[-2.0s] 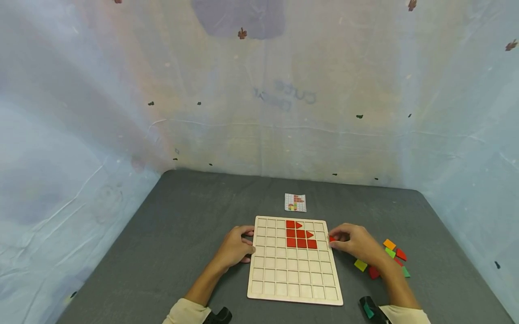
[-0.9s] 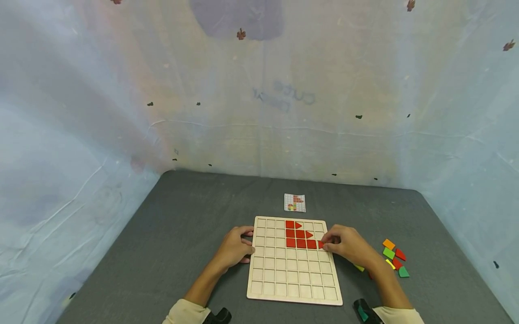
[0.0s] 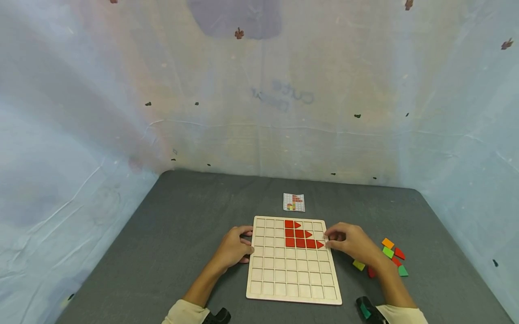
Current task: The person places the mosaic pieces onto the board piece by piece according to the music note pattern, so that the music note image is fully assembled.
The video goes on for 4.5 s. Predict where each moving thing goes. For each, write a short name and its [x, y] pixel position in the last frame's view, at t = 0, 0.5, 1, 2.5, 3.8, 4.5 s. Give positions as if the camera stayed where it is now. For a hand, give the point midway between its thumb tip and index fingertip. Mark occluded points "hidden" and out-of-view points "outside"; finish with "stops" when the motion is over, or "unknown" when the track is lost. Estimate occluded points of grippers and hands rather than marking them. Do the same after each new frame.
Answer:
orange square tile: [388, 243] hidden hidden [382, 241] [375, 235] [349, 232]
right hand: [323, 241] [343, 234] [362, 235] [380, 241] [373, 239] [347, 235]

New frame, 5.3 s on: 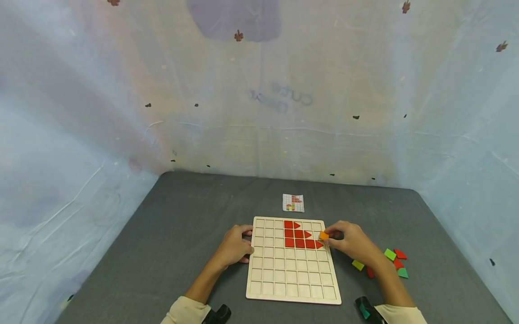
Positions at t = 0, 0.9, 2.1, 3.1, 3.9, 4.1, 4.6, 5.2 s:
orange square tile: [324, 236] [302, 241] [291, 251] stops
right hand: [322, 239] [300, 244] [290, 254] [303, 247] [340, 245] [352, 248] [377, 253] [387, 255]

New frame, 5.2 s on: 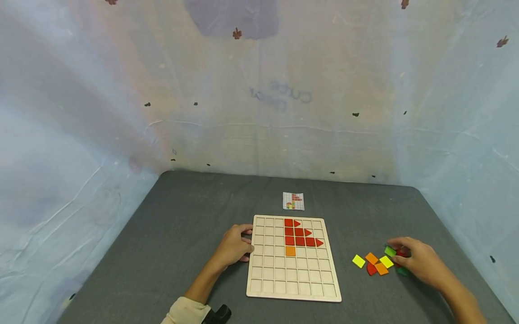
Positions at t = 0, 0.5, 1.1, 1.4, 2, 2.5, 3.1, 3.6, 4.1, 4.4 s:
light green square tile: [390, 251] [390, 250] [369, 245] [354, 244] [327, 245] [310, 250] [295, 260] [292, 261] stops
right hand: [387, 253] [388, 253] [367, 250] [352, 248] [325, 247] [309, 252] [294, 262] [290, 264] stops

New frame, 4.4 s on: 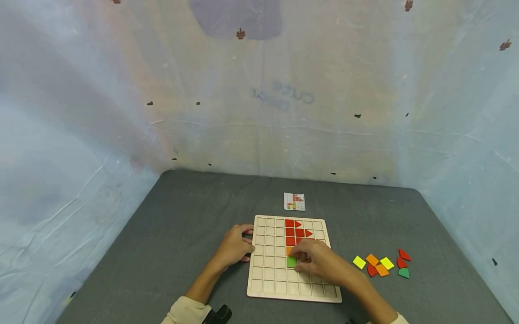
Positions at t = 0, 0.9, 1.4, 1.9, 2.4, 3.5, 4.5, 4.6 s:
orange square tile: [383, 270] hidden hidden hidden [383, 273] [374, 265] [324, 262] [320, 262]
right hand: [289, 264] [322, 258] [349, 260] [370, 269] [379, 275] [372, 270] [321, 265] [318, 266]

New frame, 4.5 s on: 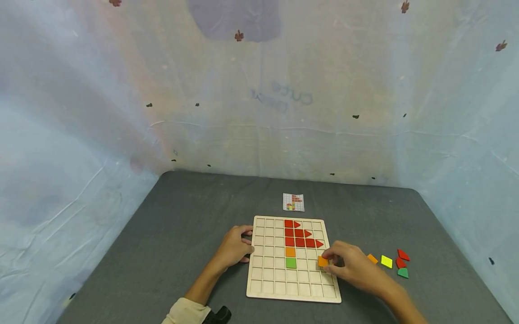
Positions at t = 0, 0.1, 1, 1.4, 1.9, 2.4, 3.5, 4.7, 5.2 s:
orange square tile: [323, 262] [319, 262] [293, 270] [292, 275] stops
right hand: [320, 266] [317, 266] [290, 275] [290, 277] [291, 278] [291, 277] [336, 263] [365, 274] [366, 274]

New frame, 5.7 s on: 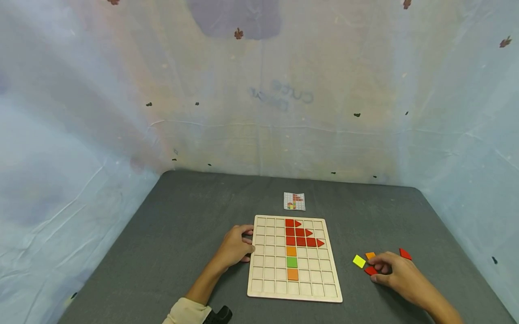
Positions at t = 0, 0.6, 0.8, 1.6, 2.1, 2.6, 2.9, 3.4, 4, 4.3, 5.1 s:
red quarter-circle tile: [371, 271] [370, 270] [369, 268] [340, 264] [318, 269] [302, 277] [296, 283] [294, 286] stops
right hand: [367, 273] [368, 273] [367, 271] [335, 267] [314, 272] [298, 281] [291, 285] [290, 289] [291, 287] [292, 283] [316, 268]

